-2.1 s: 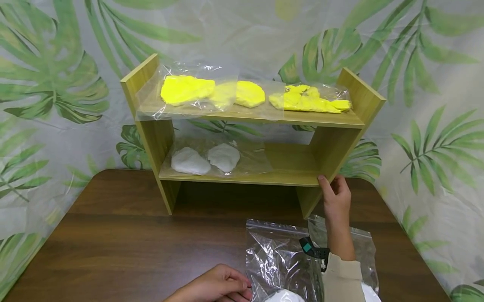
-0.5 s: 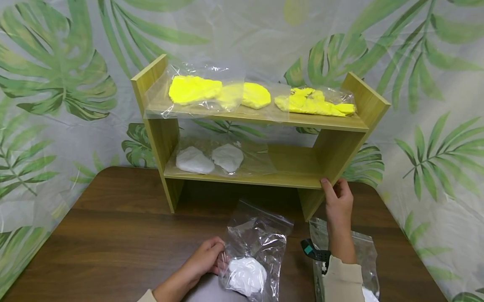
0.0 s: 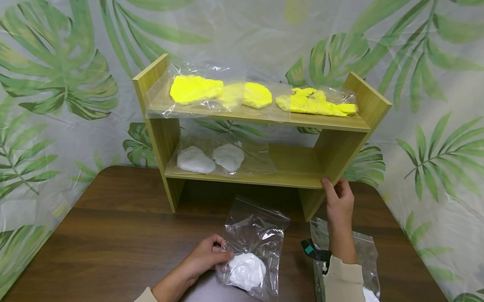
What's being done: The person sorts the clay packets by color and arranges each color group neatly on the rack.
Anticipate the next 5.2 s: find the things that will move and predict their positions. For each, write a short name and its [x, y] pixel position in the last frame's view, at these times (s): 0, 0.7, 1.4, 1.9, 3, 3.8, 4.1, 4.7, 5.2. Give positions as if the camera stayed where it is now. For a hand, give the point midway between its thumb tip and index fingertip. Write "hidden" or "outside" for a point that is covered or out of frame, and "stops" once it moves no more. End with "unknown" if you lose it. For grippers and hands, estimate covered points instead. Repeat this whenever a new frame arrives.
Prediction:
white clay in clear zip bag: [252, 254] [249, 253] [246, 251] [246, 250] [268, 242] [284, 191] [276, 154] [273, 158] [265, 163]
left hand: [234, 249] [234, 251] [237, 254] [239, 255] [256, 229] [271, 177] [263, 145] [267, 147] [260, 154]

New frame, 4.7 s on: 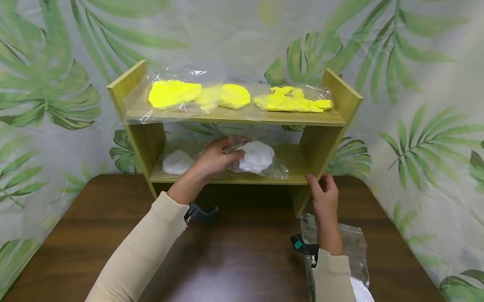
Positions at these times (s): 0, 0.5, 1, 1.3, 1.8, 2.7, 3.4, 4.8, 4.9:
white clay in clear zip bag: [256, 157] [249, 163] [247, 164] [242, 163] [250, 163] stops
left hand: [250, 146] [245, 153] [236, 150] [231, 142] [241, 149] [235, 152] [223, 153] [157, 168] [152, 169]

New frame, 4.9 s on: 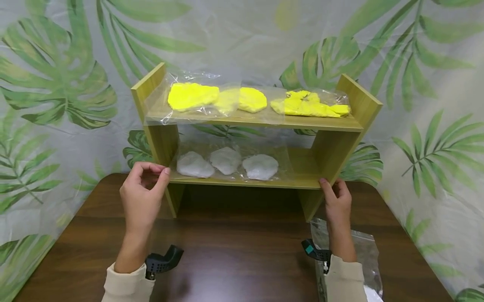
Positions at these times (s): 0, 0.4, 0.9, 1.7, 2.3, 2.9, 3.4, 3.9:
right hand: [325, 178] [325, 177] [325, 177] [325, 178] [325, 178] [324, 179] [325, 184] [337, 207]

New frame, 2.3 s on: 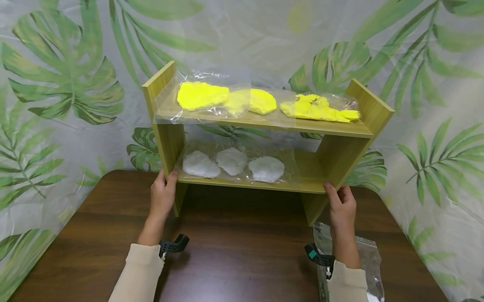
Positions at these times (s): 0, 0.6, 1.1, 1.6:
right hand: [330, 182] [330, 183] [331, 188] [343, 212]

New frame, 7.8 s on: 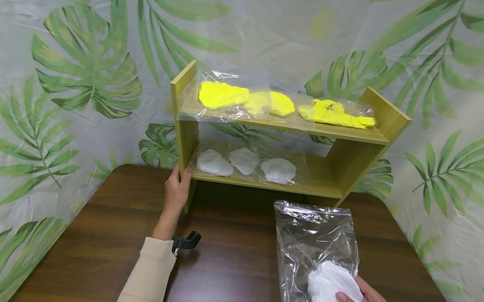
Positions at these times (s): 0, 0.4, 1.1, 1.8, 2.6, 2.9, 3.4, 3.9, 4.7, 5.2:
white clay in clear zip bag: [321, 264] [322, 259] [323, 249] [307, 220] [322, 194] [327, 191] [322, 181] [315, 173] [315, 164] [313, 168]

